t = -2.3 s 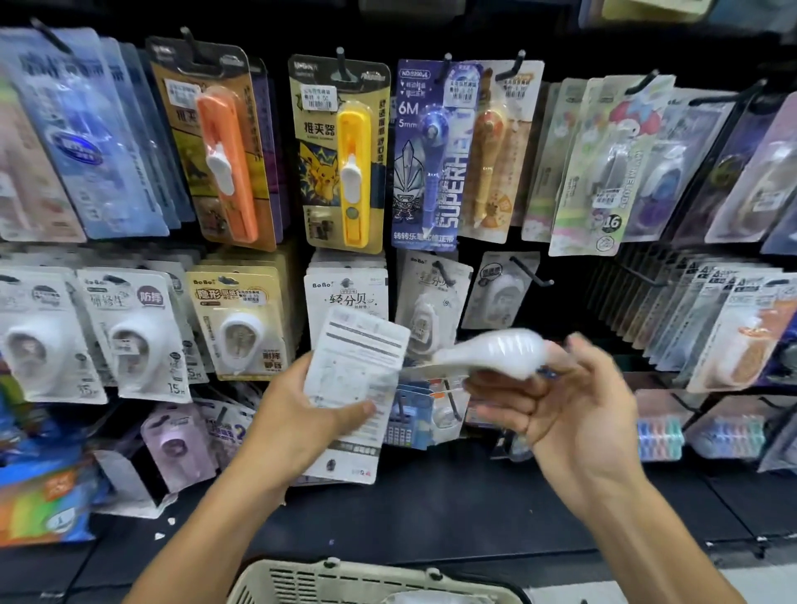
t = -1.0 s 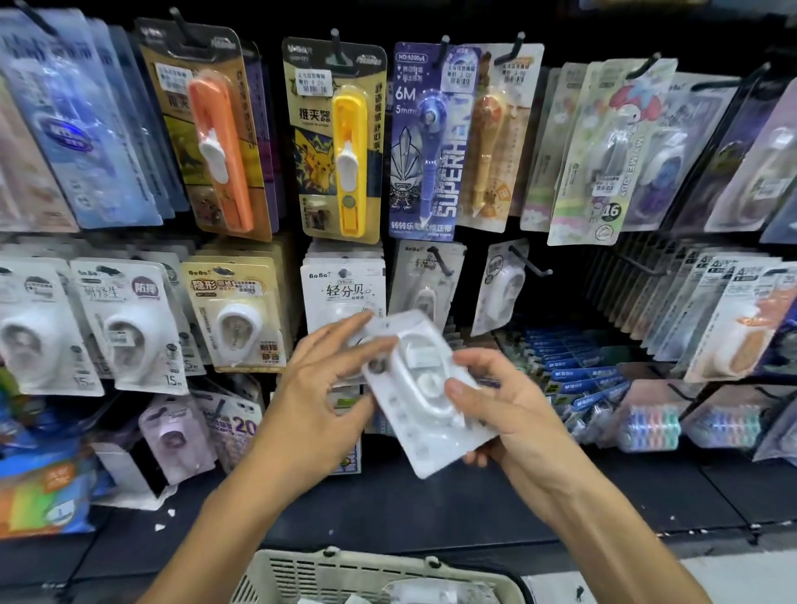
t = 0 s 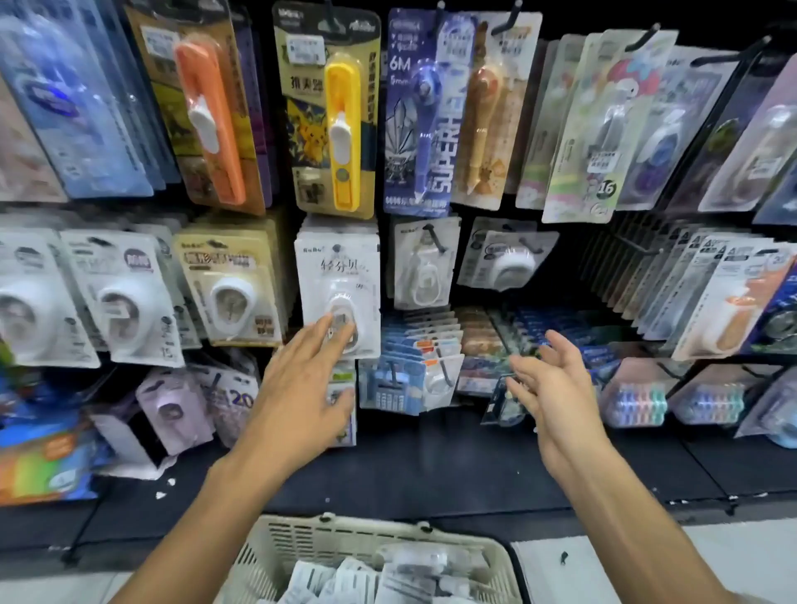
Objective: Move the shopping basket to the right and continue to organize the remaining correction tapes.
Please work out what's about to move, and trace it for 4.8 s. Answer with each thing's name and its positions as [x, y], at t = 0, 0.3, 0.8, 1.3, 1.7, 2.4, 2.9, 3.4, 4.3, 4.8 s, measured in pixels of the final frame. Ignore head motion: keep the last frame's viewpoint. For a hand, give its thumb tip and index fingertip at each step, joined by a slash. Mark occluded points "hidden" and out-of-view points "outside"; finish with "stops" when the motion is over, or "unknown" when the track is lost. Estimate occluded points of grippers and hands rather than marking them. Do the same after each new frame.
purple correction tape pack: hidden hidden hidden hidden hidden hidden outside outside [353, 582] [412, 460]
light blue correction tape pack: hidden hidden hidden hidden hidden hidden hidden hidden [334, 494] [330, 562]
white BoBo correction tape pack: hidden outside outside outside outside outside outside outside [283, 600] [260, 593]
left hand: [355, 384]/[351, 311] [316, 557]/[328, 506] outside outside outside outside outside outside [311, 587]/[321, 578] [281, 574]/[293, 564]
right hand: [511, 356]/[537, 330] [396, 549]/[386, 528] outside outside outside outside/[415, 599] [417, 603]/[412, 594] outside/[381, 587] [346, 540]/[369, 525] [448, 430]/[444, 432]

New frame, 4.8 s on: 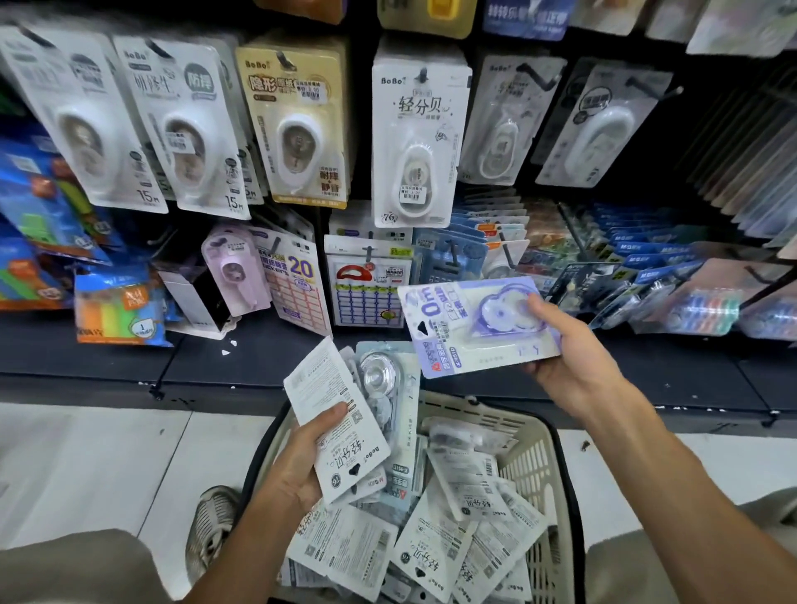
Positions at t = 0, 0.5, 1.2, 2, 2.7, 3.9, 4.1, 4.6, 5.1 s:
purple correction tape pack: [479, 326] [514, 243] [535, 228] [631, 142] outside outside stops
light blue correction tape pack: [389, 411] [465, 340] [447, 260] [477, 174] [523, 148] [608, 260] [583, 265] [585, 264] [611, 214]
white BoBo correction tape pack: [335, 420] [409, 372] [427, 337] [411, 235] [459, 219] [505, 272] [504, 280] [518, 284] [507, 294]
white correction tape pack with round black logo: hidden hidden hidden hidden hidden [549, 324] [499, 366] [509, 376] [574, 306]
left hand: [347, 413]/[353, 409] [429, 371]/[440, 362] [447, 335]/[450, 319] [448, 240]/[428, 208] [487, 222]/[484, 198] [532, 280]/[527, 268] [534, 281]/[522, 268] [538, 293]/[540, 284] [537, 302]/[527, 279]
right hand: [520, 302]/[512, 306] [516, 295]/[485, 296] [493, 303]/[520, 294] [611, 205]/[587, 197] [795, 216]/[789, 206] [604, 233]/[609, 252] [583, 238]/[560, 246] [581, 255]/[556, 248] [607, 242]/[586, 231]

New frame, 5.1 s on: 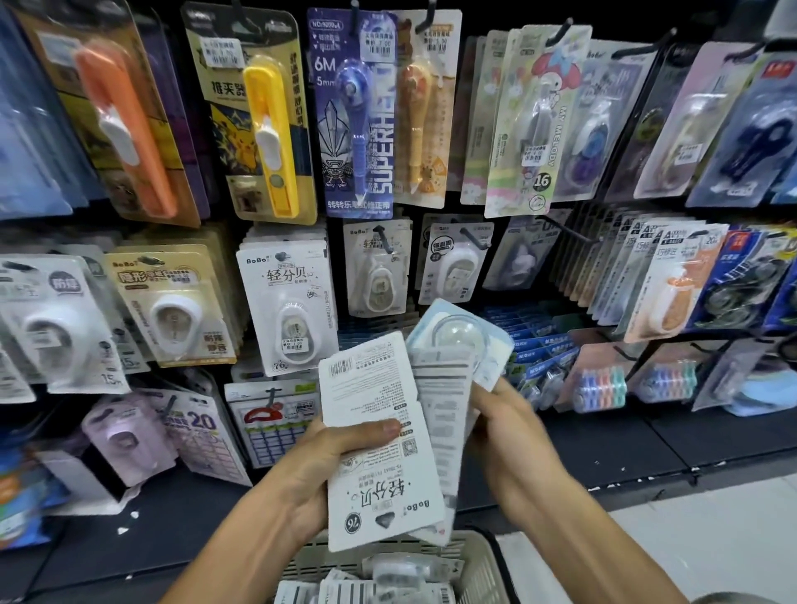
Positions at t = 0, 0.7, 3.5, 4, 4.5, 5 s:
light blue correction tape pack: [458, 349] [531, 339] hidden [477, 347] [632, 291] [596, 303]
white BoBo correction tape pack: [380, 441] [387, 445] hidden [352, 403] [361, 406] [395, 401]
white correction tape pack with round black logo: [441, 442] [466, 440] hidden [436, 417] [420, 367] [428, 387]
right hand: [459, 376]/[445, 364] [511, 357]/[526, 349] unknown

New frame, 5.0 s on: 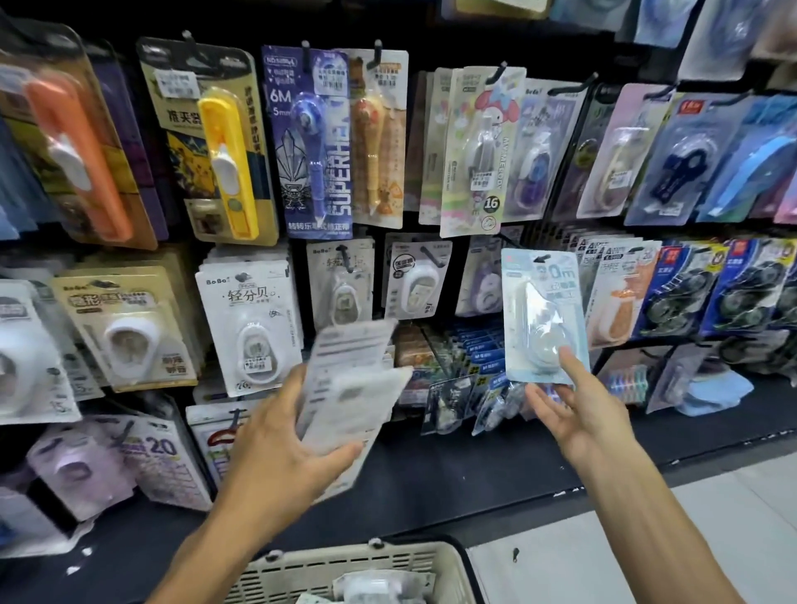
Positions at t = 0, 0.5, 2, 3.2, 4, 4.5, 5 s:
light blue correction tape pack: [544, 316] [494, 283] stops
white BoBo correction tape pack: [355, 417] [329, 441] [304, 425] [291, 406] [257, 413] [321, 346] [331, 462]
white correction tape pack with round black logo: [385, 403] [392, 425] [392, 387] [396, 289] stops
white correction tape pack with grey window: hidden hidden hidden hidden [269, 520] [302, 461] [277, 507]
white correction tape pack: hidden hidden hidden hidden hidden [266, 341] [321, 359]
left hand: [362, 449]/[328, 374] [354, 452]/[359, 413] [333, 418]/[319, 378] [314, 401]/[304, 366] [297, 420]/[288, 378] [310, 435]/[304, 380] [331, 429]/[342, 401]
right hand: [551, 349]/[552, 363] [395, 424]/[410, 395] [443, 374]/[408, 369] [468, 344]/[483, 323] [318, 430]/[322, 422] [380, 378]/[380, 376] [398, 378]/[395, 374]

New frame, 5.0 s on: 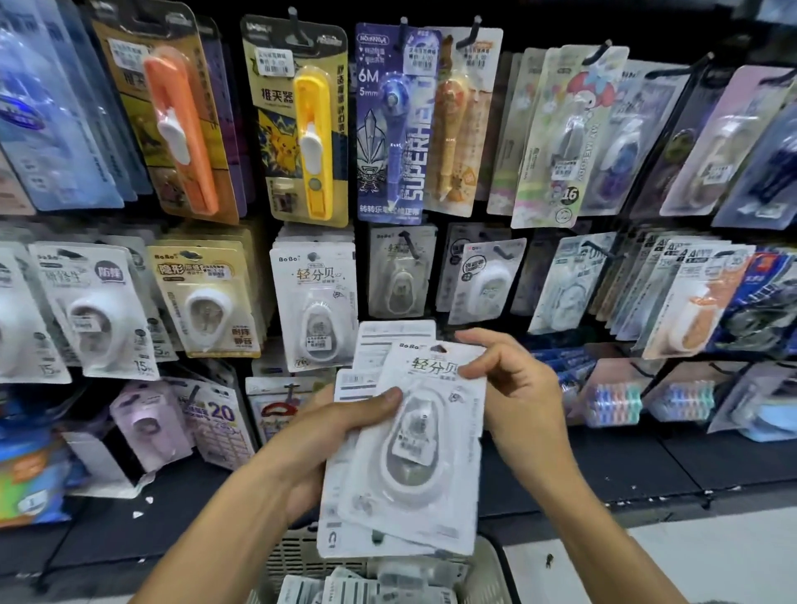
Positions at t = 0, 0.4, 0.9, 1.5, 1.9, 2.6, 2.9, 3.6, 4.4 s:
white BoBo correction tape pack: [417, 442] [408, 381] [429, 313] [402, 265] stops
white correction tape pack with grey window: [342, 479] [370, 467] [326, 414] [357, 414] [424, 340] [381, 344] [395, 343] [429, 403] [422, 309]
white correction tape pack: [389, 341] [332, 326] [277, 302] [311, 300] [340, 365] [331, 352] [328, 348] [371, 349] [337, 338]
left hand: [399, 411]/[405, 385] [373, 369]/[354, 339] [320, 343]/[311, 327] [345, 341]/[340, 330] [342, 352]/[349, 339] [359, 369]/[355, 336] [368, 361]/[355, 330] [407, 388]/[395, 349] [315, 355]/[319, 323]
right hand: [463, 368]/[463, 363] [420, 404]/[424, 386] [450, 331]/[448, 315] [363, 429]/[368, 406] [455, 364]/[462, 366] [422, 379]/[433, 336] [423, 384]/[416, 377] [426, 372]/[431, 343] [428, 300]/[422, 295]

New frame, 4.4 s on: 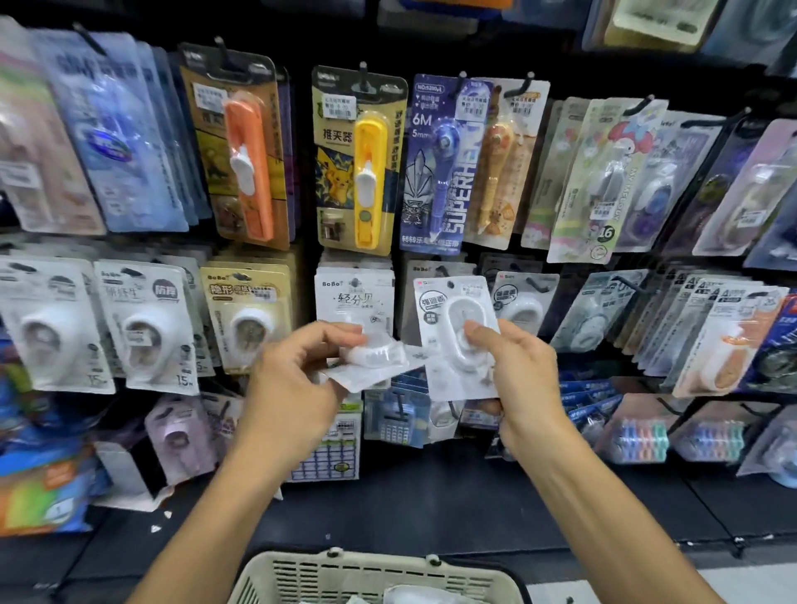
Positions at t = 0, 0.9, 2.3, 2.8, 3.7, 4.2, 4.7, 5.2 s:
white correction tape pack with grey window: [458, 338] [467, 337] [537, 337] [523, 311] stops
white correction tape pack: [374, 362] [383, 370] [344, 326] [354, 317] [354, 317] [354, 317] hidden hidden
white BoBo correction tape pack: hidden hidden hidden outside outside [412, 510] [467, 353] [417, 352]
white BoBo correction tape pack: hidden hidden hidden hidden [380, 573] [333, 473] [336, 340] [372, 349]
left hand: [358, 379]/[368, 349] [363, 380]/[378, 336] [395, 427]/[405, 363] outside [359, 591]/[355, 568] [375, 491]/[367, 466] [364, 377]/[343, 326] [398, 376]/[368, 330]
right hand: [468, 330]/[463, 325] [480, 356]/[466, 360] [554, 348]/[564, 337] outside [412, 602]/[410, 596] [419, 508]/[416, 480] [467, 345]/[464, 338] [393, 385]/[413, 353]

